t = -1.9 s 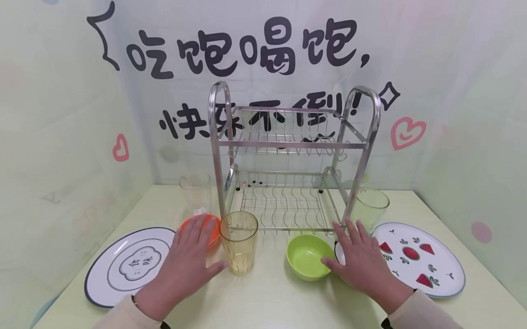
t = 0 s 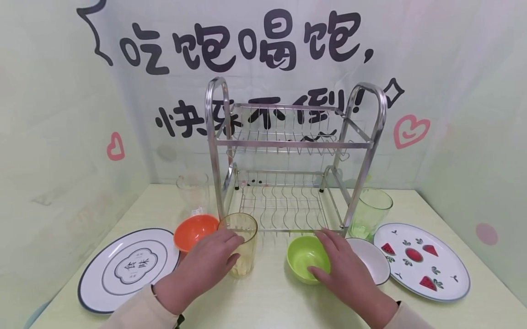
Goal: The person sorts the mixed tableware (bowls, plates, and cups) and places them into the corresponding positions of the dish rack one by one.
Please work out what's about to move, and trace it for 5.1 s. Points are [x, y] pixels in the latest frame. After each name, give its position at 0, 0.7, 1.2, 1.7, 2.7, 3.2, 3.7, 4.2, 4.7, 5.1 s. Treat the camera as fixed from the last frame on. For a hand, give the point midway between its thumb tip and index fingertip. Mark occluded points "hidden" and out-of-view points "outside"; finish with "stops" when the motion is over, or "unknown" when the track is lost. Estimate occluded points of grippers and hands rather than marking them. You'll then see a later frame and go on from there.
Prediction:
amber translucent tumbler: [240, 245] [239, 245] [235, 243] [237, 238] [260, 226] [270, 222] [273, 220] [277, 219] [279, 218] [282, 217]
left hand: [234, 250] [228, 254] [220, 251] [218, 244] [226, 231] [235, 228] [238, 229] [240, 228] [244, 228] [246, 230]
right hand: [305, 250] [304, 250] [304, 249] [302, 248] [294, 244] [290, 232] [284, 230] [287, 228] [293, 223] [295, 219]

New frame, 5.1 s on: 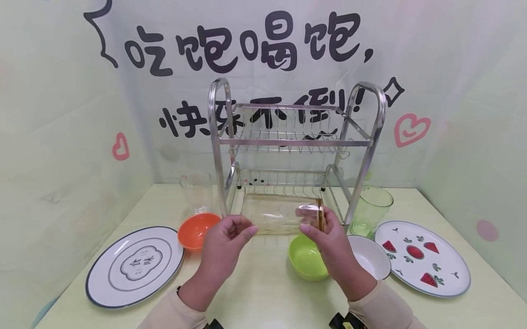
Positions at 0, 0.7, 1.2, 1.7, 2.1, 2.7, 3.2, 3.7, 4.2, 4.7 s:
amber translucent tumbler: [283, 214] [286, 210] [291, 207] [296, 204] [295, 203] [288, 198] [280, 195] [273, 192] [264, 192] [258, 194]
left hand: [249, 226] [252, 231] [245, 224] [224, 205] [215, 193] [216, 179] [215, 172] [218, 169] [219, 173] [220, 174]
right hand: [296, 216] [302, 203] [306, 198] [307, 194] [303, 192] [291, 185] [282, 181] [275, 178] [263, 176] [252, 181]

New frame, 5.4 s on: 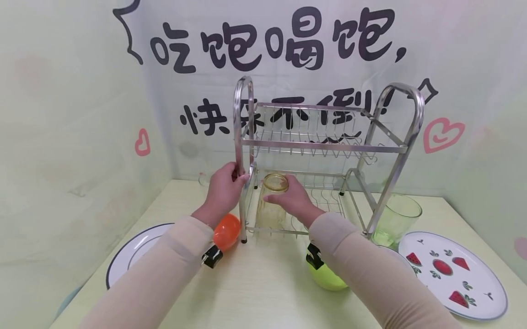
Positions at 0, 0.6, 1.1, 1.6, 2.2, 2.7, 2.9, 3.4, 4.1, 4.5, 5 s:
amber translucent tumbler: [273, 201] [270, 200] [270, 200] [269, 199] [269, 197] [269, 193] [270, 190] [270, 184] [270, 179] stops
right hand: [265, 188] [263, 186] [266, 195] [266, 202] [266, 197] [265, 194] [264, 193] [265, 189] [264, 186] [264, 184] [267, 181]

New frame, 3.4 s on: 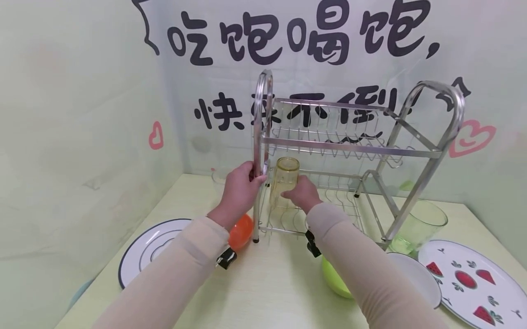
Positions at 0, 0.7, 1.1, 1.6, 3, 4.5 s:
amber translucent tumbler: [285, 184] [285, 178] [285, 176] [286, 174] stops
right hand: [279, 188] [278, 184] [279, 183] [281, 180] [290, 175] [312, 193]

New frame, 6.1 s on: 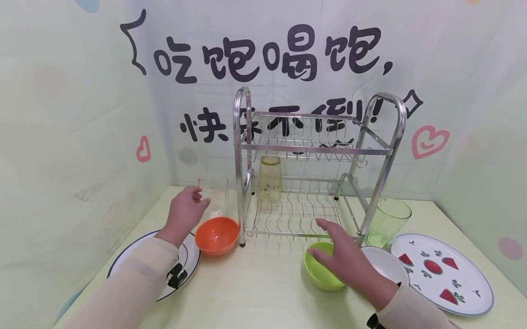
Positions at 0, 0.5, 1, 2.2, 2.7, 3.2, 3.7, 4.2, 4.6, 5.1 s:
clear colorless tumbler: [214, 197] [214, 197] [214, 197] [214, 197] [218, 193] [214, 196] [210, 193] [204, 193] [202, 193] [211, 210]
left hand: [198, 194] [188, 186] [189, 182] [195, 191] [194, 193] [185, 198] [176, 193] [169, 190] [167, 188] [174, 198]
right hand: [305, 234] [308, 241] [310, 246] [311, 250] [311, 250] [315, 252] stops

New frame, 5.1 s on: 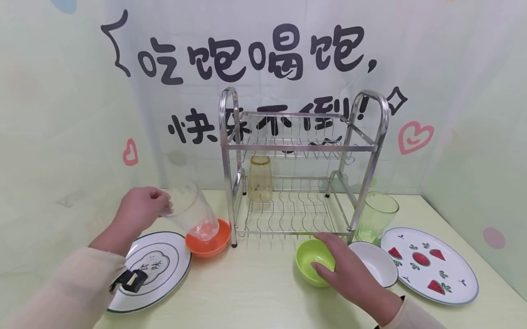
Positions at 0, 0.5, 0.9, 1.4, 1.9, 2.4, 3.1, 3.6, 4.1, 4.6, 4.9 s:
clear colorless tumbler: [193, 212] [207, 232] [225, 243] [245, 241] [260, 241] [267, 234] [271, 237] [274, 236] [276, 235] stops
left hand: [162, 201] [178, 218] [195, 230] [210, 233] [223, 232] [228, 226] [235, 229] [235, 233] [243, 234] stops
right hand: [305, 249] [305, 248] [301, 249] [293, 246] [286, 241] [284, 237] [282, 235] [286, 229] [289, 225] [291, 224] [294, 224]

